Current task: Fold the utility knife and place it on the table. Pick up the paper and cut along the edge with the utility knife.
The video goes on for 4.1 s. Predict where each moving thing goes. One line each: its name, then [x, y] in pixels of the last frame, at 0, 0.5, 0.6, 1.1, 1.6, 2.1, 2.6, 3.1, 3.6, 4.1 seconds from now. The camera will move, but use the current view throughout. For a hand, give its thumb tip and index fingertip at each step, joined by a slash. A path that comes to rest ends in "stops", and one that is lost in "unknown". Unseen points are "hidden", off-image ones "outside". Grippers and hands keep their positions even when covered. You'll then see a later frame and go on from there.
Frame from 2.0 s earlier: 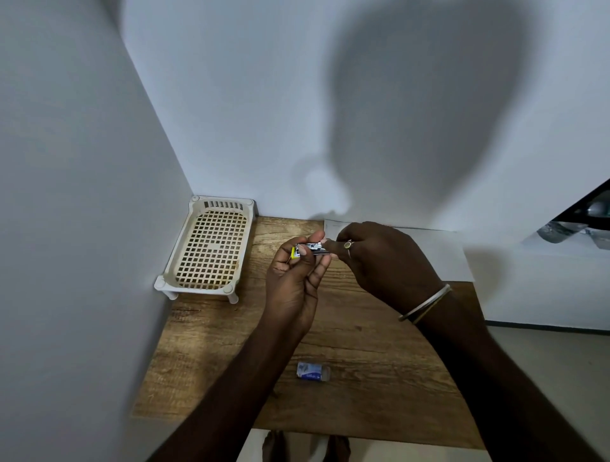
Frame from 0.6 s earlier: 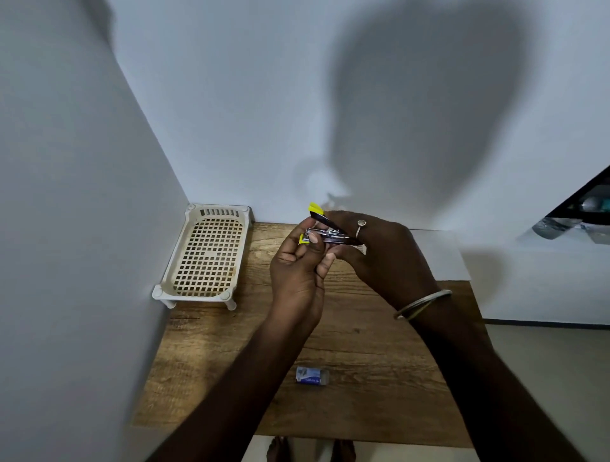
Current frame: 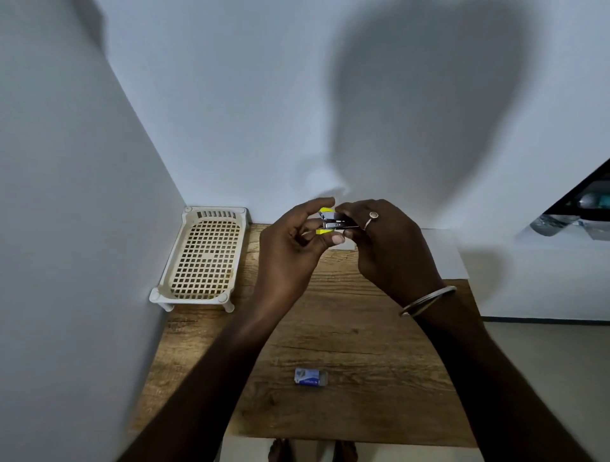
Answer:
small metal stapler with yellow tips: [336, 223] [341, 227] [341, 227] [346, 243] [347, 259] [351, 316] [353, 333] stops
small white paper square: [344, 244] [344, 244] [344, 244] [344, 244] [344, 244] [344, 244] [344, 244] [344, 244] [344, 244] [340, 231]
left hand: [339, 237]/[328, 201] [345, 242]/[336, 216] [345, 240]/[335, 213] [337, 241]/[332, 217] [343, 268]/[337, 254] [347, 326]/[337, 304] [343, 343]/[341, 316] [347, 346]/[336, 309] [334, 286]/[329, 243] [334, 270]/[328, 246]
right hand: [357, 232]/[343, 209] [368, 235]/[350, 213] [363, 235]/[349, 215] [357, 237]/[339, 236] [343, 273]/[349, 254] [347, 327]/[350, 308] [355, 340]/[350, 324] [352, 338]/[356, 313] [344, 280]/[351, 248] [336, 263]/[340, 243]

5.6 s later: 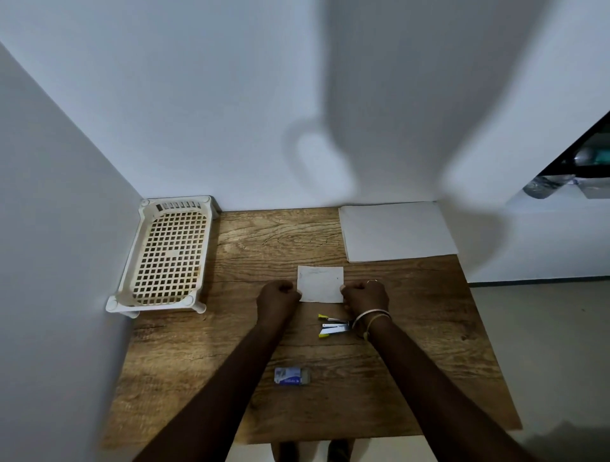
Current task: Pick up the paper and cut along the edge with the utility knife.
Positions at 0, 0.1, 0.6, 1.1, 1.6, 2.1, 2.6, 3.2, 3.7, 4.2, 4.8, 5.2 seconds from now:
small metal stapler with yellow tips: [335, 327] [335, 327] [335, 327] [335, 327] [333, 327] [334, 304] [322, 270] [321, 260] [322, 262] [325, 263] [322, 271] [324, 270]
small white paper square: [320, 284] [320, 284] [321, 261] [317, 220] [306, 221] [306, 221] [303, 214] [310, 220] [310, 223] [312, 223] [310, 234] [312, 233]
left hand: [300, 293]/[292, 284] [301, 293]/[293, 284] [306, 273]/[305, 274] [300, 235]/[300, 234] [292, 237]/[290, 235] [291, 238]/[291, 235] [289, 232]/[288, 229] [297, 237]/[297, 235] [301, 236]/[302, 234] [319, 234]/[307, 226] [319, 245]/[307, 237] [319, 244]/[308, 236]
right hand: [342, 288]/[341, 293] [338, 289]/[340, 292] [341, 269]/[345, 267] [370, 221]/[367, 227] [336, 331]/[332, 313] [326, 309]/[324, 306] [321, 270]/[312, 274] [316, 252]/[309, 263] [317, 255]/[311, 263] [319, 255]/[314, 260] [315, 263]/[312, 271] [318, 263]/[314, 270]

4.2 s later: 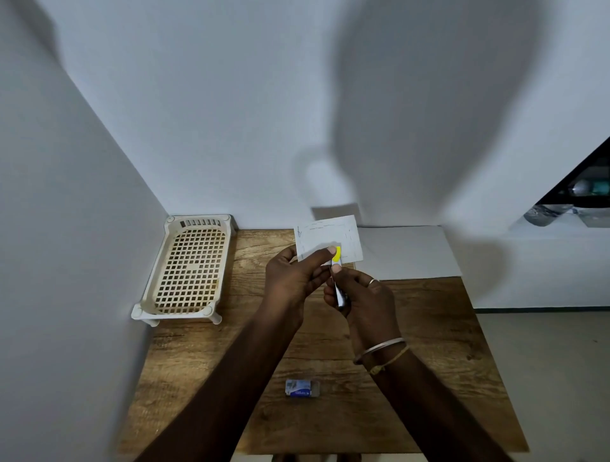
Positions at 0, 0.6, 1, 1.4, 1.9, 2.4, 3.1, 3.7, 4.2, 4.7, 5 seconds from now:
left hand: [334, 250]/[322, 244] [333, 260]/[322, 254] [334, 260]/[323, 252] [332, 249]/[328, 245] [320, 245]/[320, 243] [318, 244]/[318, 243] [336, 252]/[328, 244] [330, 246]/[328, 245] [327, 256]/[323, 253] stops

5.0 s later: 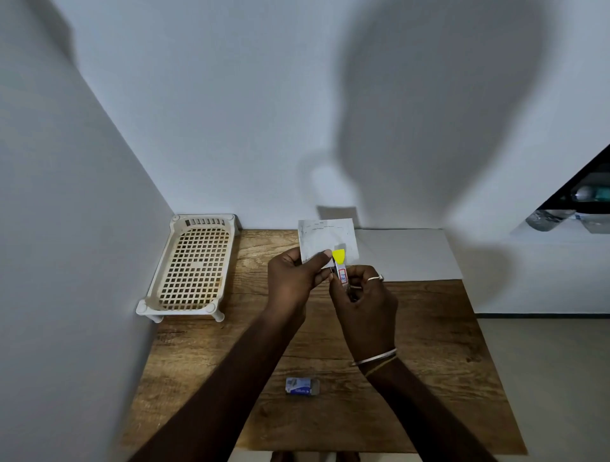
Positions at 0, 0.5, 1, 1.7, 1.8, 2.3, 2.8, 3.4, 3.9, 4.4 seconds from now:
small metal stapler with yellow tips: [341, 271] [339, 273] [342, 274] [344, 278] [344, 283] [348, 326] [347, 344] [350, 347] [355, 346] [355, 346]
small white paper square: [328, 242] [323, 239] [322, 240] [323, 242] [323, 244] [325, 274] [325, 267] [325, 265] stops
left hand: [328, 254]/[326, 249] [324, 251]/[319, 247] [325, 252]/[319, 248] [323, 253]/[316, 249] [324, 256]/[318, 252] [327, 283]/[320, 281] [326, 277]/[318, 273] [325, 274]/[317, 270] [326, 267]/[319, 264] [312, 266]/[308, 268]
right hand: [331, 277]/[340, 272] [327, 276]/[338, 277] [333, 277]/[339, 276] [340, 282]/[344, 278] [340, 289]/[347, 282] [350, 334]/[346, 318] [354, 353]/[345, 339] [351, 360]/[349, 339] [354, 258]/[351, 267] [347, 268]/[352, 267]

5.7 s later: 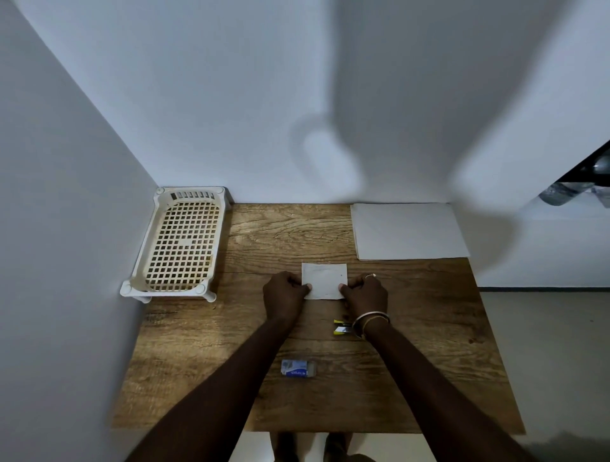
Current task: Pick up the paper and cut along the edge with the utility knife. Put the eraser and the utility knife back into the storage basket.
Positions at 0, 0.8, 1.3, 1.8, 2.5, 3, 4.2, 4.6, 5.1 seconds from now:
small white paper square: [324, 281] [324, 280] [321, 240] [322, 216] stops
left hand: [311, 286]/[302, 285] [313, 318]/[309, 289] [313, 273]/[308, 249] [313, 246]/[309, 223] [308, 249]/[307, 221] [287, 359]/[296, 326] [301, 379]/[311, 355] [303, 378]/[311, 357] [302, 379]/[309, 362]
right hand: [338, 287]/[348, 289] [329, 315]/[332, 296] [323, 272]/[329, 252] [325, 246]/[329, 229] [328, 245]/[333, 228] [332, 355]/[327, 334] [314, 379]/[305, 370] [314, 370]/[314, 372] [320, 370]/[318, 362]

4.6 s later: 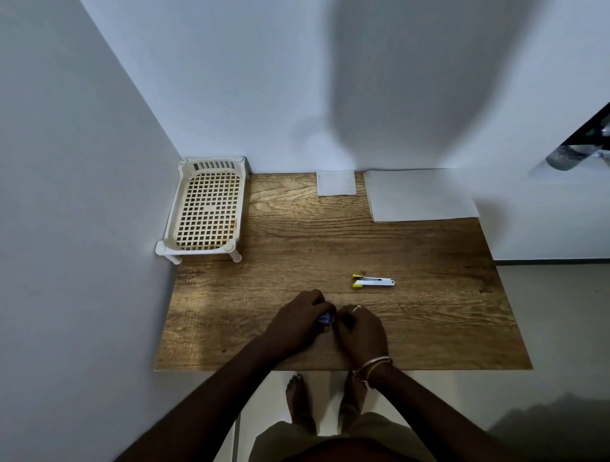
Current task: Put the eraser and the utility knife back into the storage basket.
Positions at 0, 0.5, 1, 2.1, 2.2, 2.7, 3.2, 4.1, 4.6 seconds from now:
small blue staple box: [323, 320] [327, 323] [323, 320] [322, 320] [321, 320] [319, 322] [331, 314] [376, 282] [377, 284]
left hand: [327, 325]/[333, 307] [326, 326]/[331, 312] [326, 328]/[329, 305] [322, 333]/[319, 302] [317, 336]/[313, 302] [309, 334]/[310, 316] [323, 322]/[323, 302] [367, 294]/[371, 262] [363, 285]/[370, 276]
right hand: [336, 318]/[336, 320] [342, 318]/[340, 312] [330, 322]/[329, 315] [339, 323]/[340, 307] [340, 324]/[342, 306] [332, 329]/[333, 310] [344, 322]/[341, 302] [383, 290]/[383, 261] [381, 283]/[374, 261]

